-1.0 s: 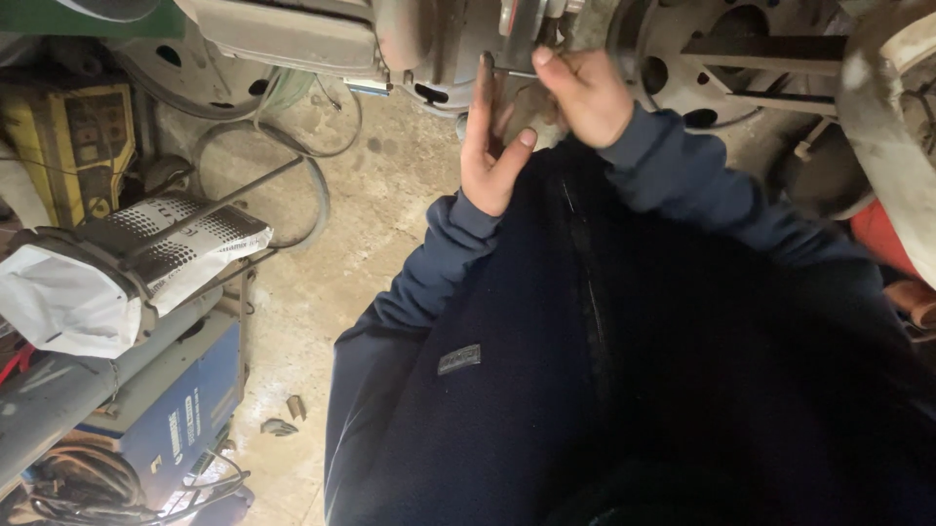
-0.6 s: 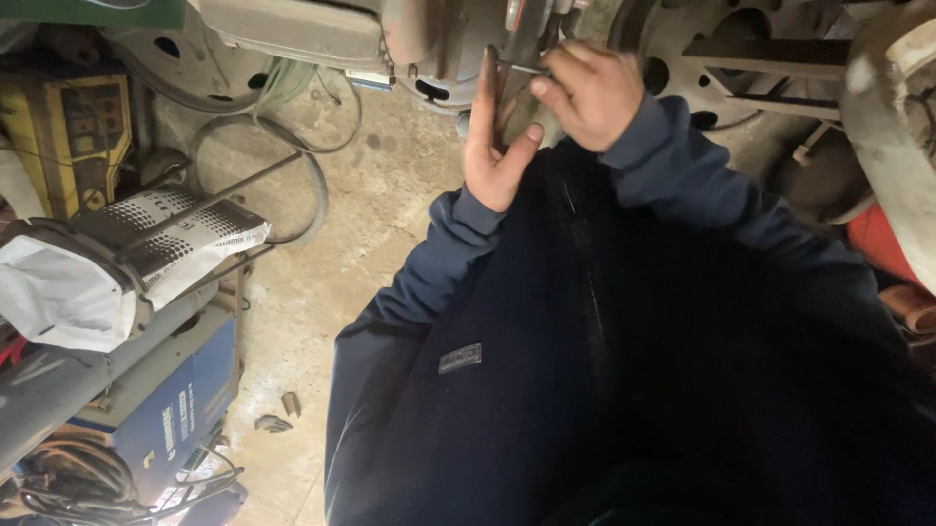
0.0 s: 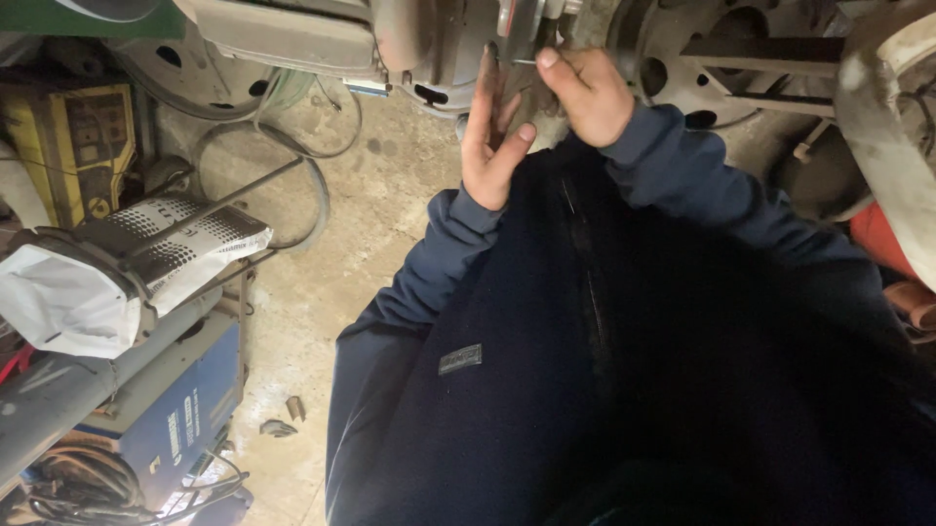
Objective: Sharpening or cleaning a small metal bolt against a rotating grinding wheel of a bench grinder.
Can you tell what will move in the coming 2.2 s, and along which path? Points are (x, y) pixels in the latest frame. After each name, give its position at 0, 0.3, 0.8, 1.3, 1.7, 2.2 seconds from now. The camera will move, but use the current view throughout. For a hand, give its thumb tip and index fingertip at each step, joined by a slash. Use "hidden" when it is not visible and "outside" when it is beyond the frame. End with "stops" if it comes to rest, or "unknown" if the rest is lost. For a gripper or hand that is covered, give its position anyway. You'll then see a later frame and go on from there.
small metal bolt: (524, 61) (527, 61) (511, 67) (533, 63) (511, 99) hidden
left hand: (528, 129)/(486, 58) (525, 130)/(491, 64) (526, 131)/(485, 60) (535, 134)/(492, 59) (511, 118)/(516, 82) (515, 74)/(525, 87)
right hand: (545, 55)/(558, 91) (550, 45)/(554, 99) (522, 79)/(542, 76) (557, 42)/(549, 91) (534, 94)/(516, 116) (518, 82)/(499, 106)

